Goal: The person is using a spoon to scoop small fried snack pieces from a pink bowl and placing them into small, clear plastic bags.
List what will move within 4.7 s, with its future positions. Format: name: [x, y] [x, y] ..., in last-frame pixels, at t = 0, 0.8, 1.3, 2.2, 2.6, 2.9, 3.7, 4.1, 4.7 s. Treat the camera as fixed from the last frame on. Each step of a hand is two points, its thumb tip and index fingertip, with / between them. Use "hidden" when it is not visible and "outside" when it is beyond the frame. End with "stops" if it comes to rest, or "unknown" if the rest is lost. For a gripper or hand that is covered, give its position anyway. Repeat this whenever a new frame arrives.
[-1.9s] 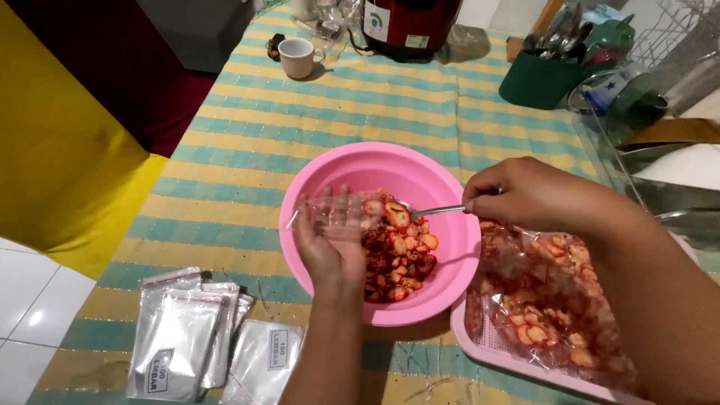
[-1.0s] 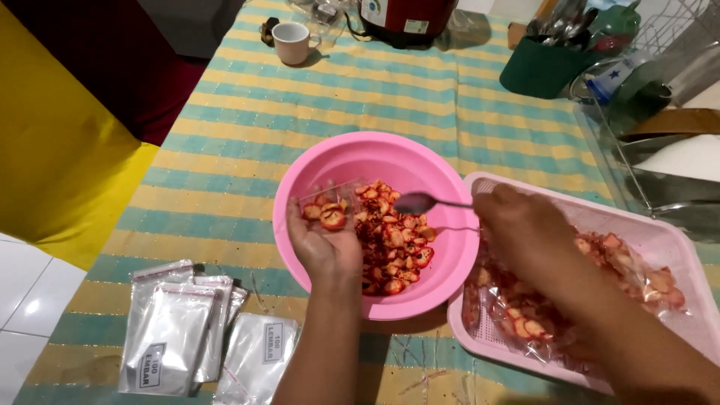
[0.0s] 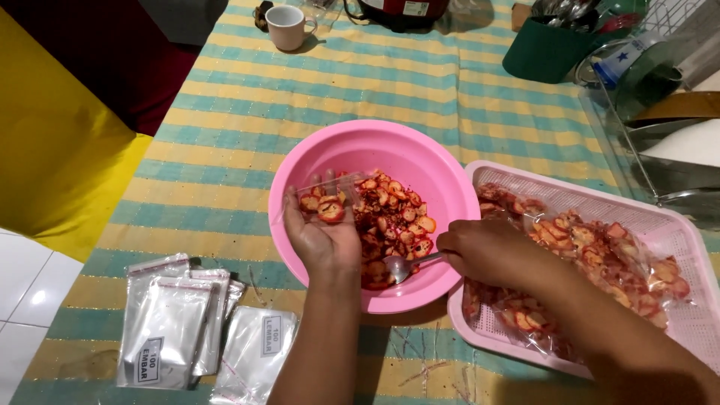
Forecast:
metal spoon: [416, 263] [405, 253] [403, 262] [434, 203] [392, 190] [374, 175] [401, 169] [453, 163] [400, 243]
small clear plastic snack bag: [324, 202] [324, 202] [325, 202] [325, 201] [333, 196] [336, 191] [333, 186] stops
left hand: [285, 196]/[293, 189] [285, 195]/[292, 189] [285, 195]/[292, 188] [291, 196]/[290, 184] [291, 193]/[294, 182] [288, 194]/[298, 177] [296, 193]/[297, 175] stops
right hand: [452, 258]/[452, 261] [433, 254]/[432, 258] [442, 266]/[442, 272] [490, 195]/[494, 222] [440, 177]/[443, 198] [417, 178]/[417, 184] [467, 171]/[462, 193] [507, 183]/[501, 191] [433, 245]/[430, 250]

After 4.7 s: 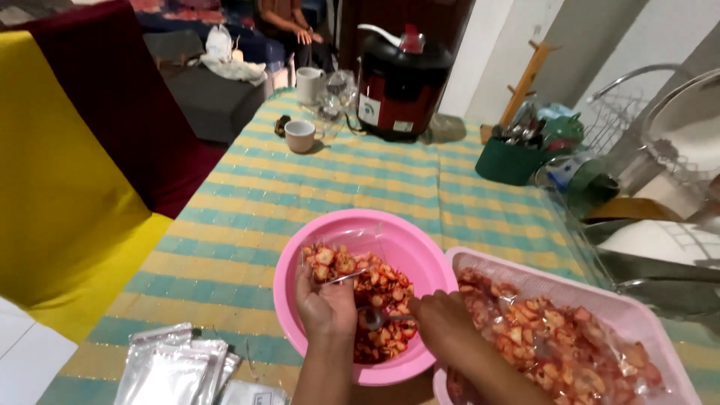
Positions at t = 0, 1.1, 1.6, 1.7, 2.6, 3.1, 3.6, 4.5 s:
small clear plastic snack bag: [333, 261] [391, 387] outside outside outside outside outside outside
left hand: [307, 268]/[305, 251] [359, 373]/[347, 342] [385, 402]/[389, 404] outside/[372, 394] outside/[384, 400] outside/[362, 397] outside/[364, 401] outside
right hand: [421, 319]/[418, 324] [453, 404]/[460, 372] outside outside outside/[423, 404] outside outside outside

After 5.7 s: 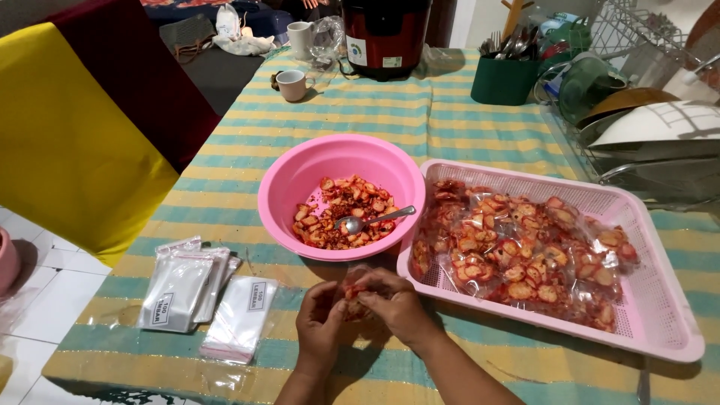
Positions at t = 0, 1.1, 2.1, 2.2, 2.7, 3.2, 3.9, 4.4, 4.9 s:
small clear plastic snack bag: [356, 296] [349, 291] [349, 283] [349, 285] [356, 295] [354, 294] [364, 293] [361, 300] [362, 300]
left hand: [343, 304]/[336, 285] [332, 296]/[328, 291] [343, 299]/[326, 277] [341, 296]/[326, 274] [343, 299]/[336, 276] [337, 291]/[331, 276] [371, 314]/[348, 272] [363, 308]/[353, 292] [364, 310]/[354, 290]
right hand: [357, 294]/[353, 289] [349, 311]/[344, 282] [355, 295]/[359, 273] [359, 286]/[358, 275] [373, 281]/[364, 281] [352, 300]/[351, 271] [365, 285]/[368, 284] [360, 293]/[367, 290] [363, 285]/[367, 279]

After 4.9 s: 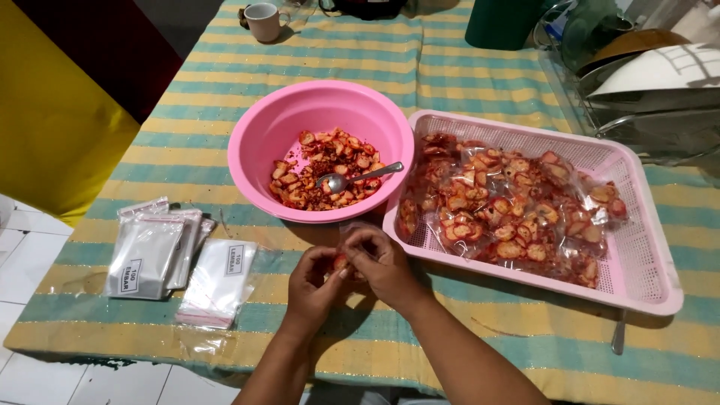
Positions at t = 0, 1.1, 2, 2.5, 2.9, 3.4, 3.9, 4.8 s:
left hand: [347, 271]/[335, 251] [337, 266]/[332, 255] [336, 263]/[335, 260] [321, 258]/[319, 255] [331, 262]/[321, 241] [329, 261]/[326, 255] [326, 261]/[321, 254] [323, 262]/[320, 261]
right hand: [345, 247]/[349, 240] [342, 259]/[341, 251] [358, 255]/[349, 248] [355, 242]/[348, 234] [357, 242]/[352, 234] [346, 249]/[342, 241] [344, 255]/[341, 245] [354, 242]/[352, 239]

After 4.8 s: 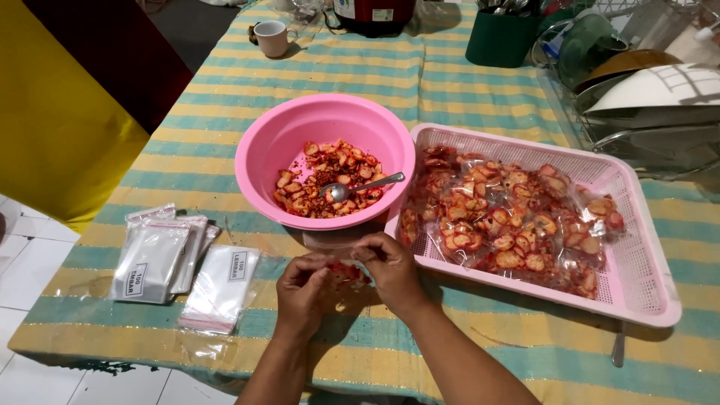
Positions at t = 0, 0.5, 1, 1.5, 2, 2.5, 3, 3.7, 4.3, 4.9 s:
small clear plastic snack bag: [343, 271] [335, 268] [330, 265] [329, 265] [326, 264] [333, 269] [339, 273] [342, 277] [338, 288] [350, 303]
left hand: [326, 269]/[324, 268] [319, 264]/[316, 264] [312, 261]/[308, 263] [313, 263]/[306, 267] [305, 262]/[299, 263] [313, 259]/[309, 263] [319, 263]/[316, 263] [314, 262]/[312, 251] [328, 276]/[324, 243] [343, 293]/[354, 253]
right hand: [357, 250]/[355, 248] [356, 254]/[351, 247] [354, 254]/[348, 242] [347, 260]/[344, 258] [351, 256]/[351, 260] [350, 253]/[349, 247] [351, 258]/[349, 240] [359, 254]/[357, 241] [355, 259]/[356, 244] [364, 258]/[355, 249]

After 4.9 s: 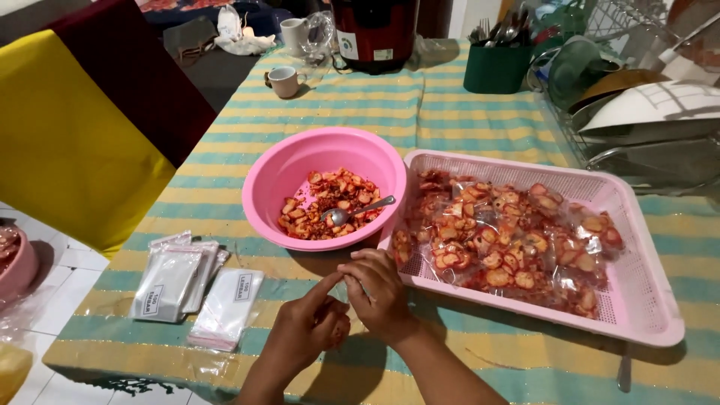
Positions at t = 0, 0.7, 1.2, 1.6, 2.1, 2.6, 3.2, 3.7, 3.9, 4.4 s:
small clear plastic snack bag: [339, 320] [342, 324] [341, 322] [342, 323] [341, 321] [343, 320] [343, 319] [347, 320] [348, 319] [300, 305]
left hand: [334, 310]/[344, 272] [339, 323]/[354, 282] [333, 311]/[344, 273] [333, 316]/[344, 274] [331, 313]/[338, 268] [335, 312]/[331, 263] [335, 315]/[342, 272] [340, 311]/[351, 276] [341, 311]/[353, 275] [291, 283]/[283, 251]
right hand: [351, 275]/[342, 267] [370, 265]/[362, 262] [350, 275]/[347, 269] [371, 260]/[365, 258] [346, 280]/[350, 269] [358, 268]/[359, 256] [347, 277]/[346, 269] [367, 269]/[362, 268] [370, 268]/[364, 266] [396, 261]/[389, 257]

